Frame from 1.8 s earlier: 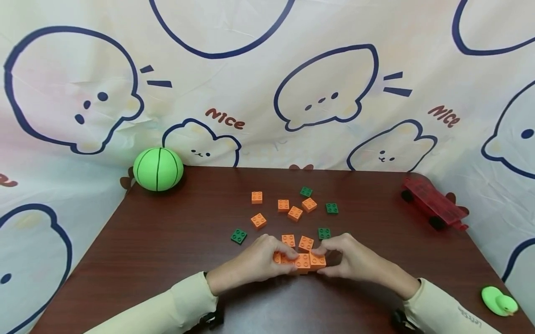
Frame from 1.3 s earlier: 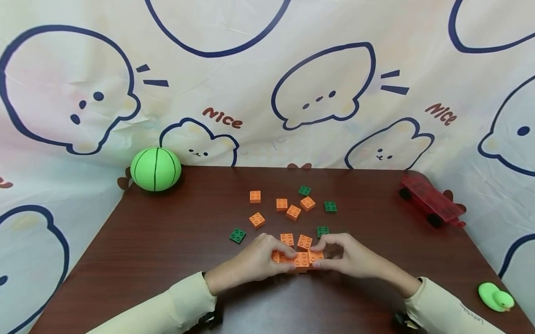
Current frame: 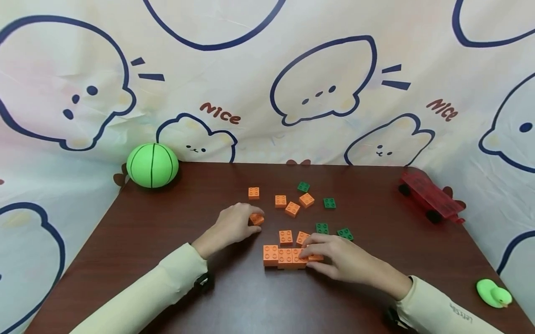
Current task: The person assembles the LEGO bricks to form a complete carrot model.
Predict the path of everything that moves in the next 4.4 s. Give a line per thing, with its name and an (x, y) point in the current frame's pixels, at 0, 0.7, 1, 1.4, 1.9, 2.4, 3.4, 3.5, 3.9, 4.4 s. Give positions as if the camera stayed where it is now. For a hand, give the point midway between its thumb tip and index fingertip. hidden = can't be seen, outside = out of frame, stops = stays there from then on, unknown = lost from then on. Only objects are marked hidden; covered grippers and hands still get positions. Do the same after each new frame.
orange square LEGO brick: (256, 218) (283, 239) (285, 250) stops
left hand: (258, 223) (285, 239) (287, 252) (286, 255) (286, 255) (288, 252) (287, 252) (287, 252) (288, 251) (281, 257)

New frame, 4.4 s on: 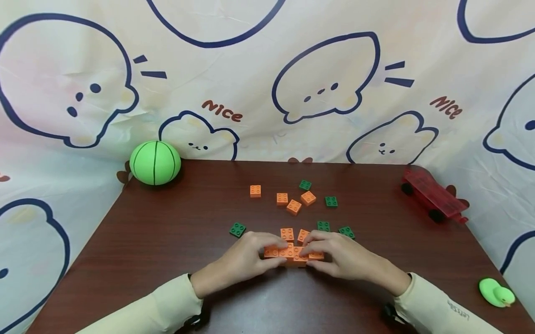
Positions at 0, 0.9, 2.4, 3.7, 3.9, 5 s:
orange square LEGO brick: (303, 236) (303, 236) (306, 235) (296, 249) stops
right hand: (299, 263) (297, 261) (301, 240) (298, 257) stops

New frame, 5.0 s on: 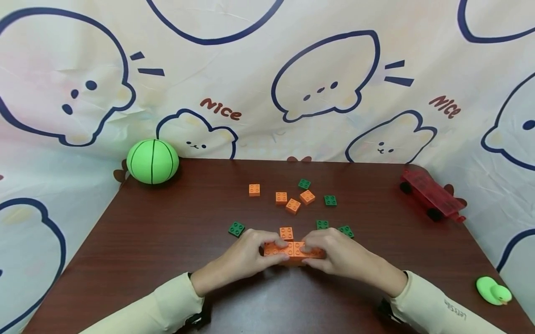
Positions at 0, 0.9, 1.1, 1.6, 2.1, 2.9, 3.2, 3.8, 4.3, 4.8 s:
orange square LEGO brick: (286, 233) (286, 233) (286, 233) (286, 233) (286, 233) (286, 233) (286, 233) (285, 235) (272, 224) (276, 241)
left hand: (283, 254) (284, 254) (284, 254) (284, 254) (283, 255) (283, 254) (282, 255) (279, 238) (271, 226) (275, 242)

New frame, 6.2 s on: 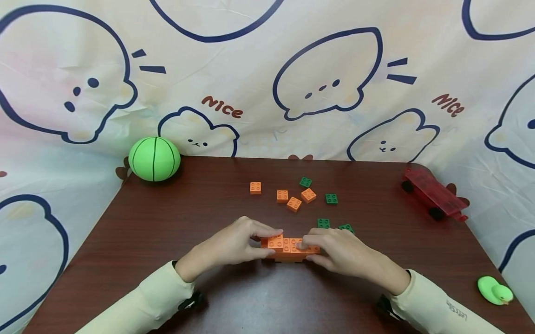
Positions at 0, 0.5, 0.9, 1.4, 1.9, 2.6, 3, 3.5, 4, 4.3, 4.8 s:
right hand: (298, 257) (298, 257) (298, 256) (298, 256) (298, 256) (298, 256) (298, 257) (298, 256) (298, 256) (298, 256) (297, 236)

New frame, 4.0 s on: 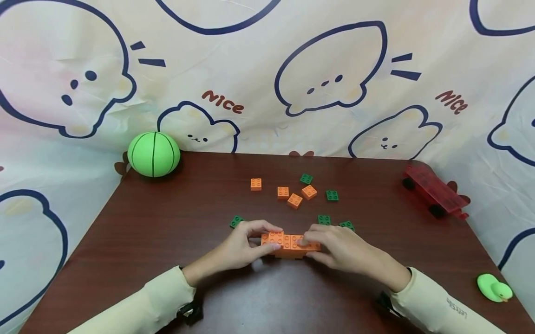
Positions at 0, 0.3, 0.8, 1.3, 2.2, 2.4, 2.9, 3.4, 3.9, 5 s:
orange square LEGO brick: (309, 192) (309, 192) (309, 192) (309, 192) (311, 206) (303, 226) (292, 237) stops
right hand: (299, 254) (299, 254) (298, 234) (304, 195) (308, 215) (301, 235) (288, 247) (290, 250) stops

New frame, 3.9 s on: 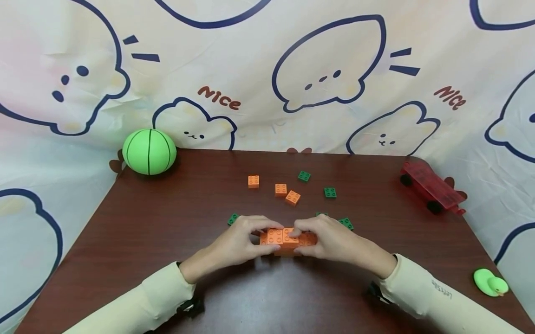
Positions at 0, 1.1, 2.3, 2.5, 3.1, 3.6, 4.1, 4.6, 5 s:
orange square LEGO brick: (293, 197) (293, 197) (293, 197) (293, 197) (293, 197) (293, 198) (299, 200) (307, 233) (305, 233)
right hand: (288, 248) (291, 249) (289, 244) (287, 247) (290, 236) (286, 203) (293, 206) (303, 241) (300, 243)

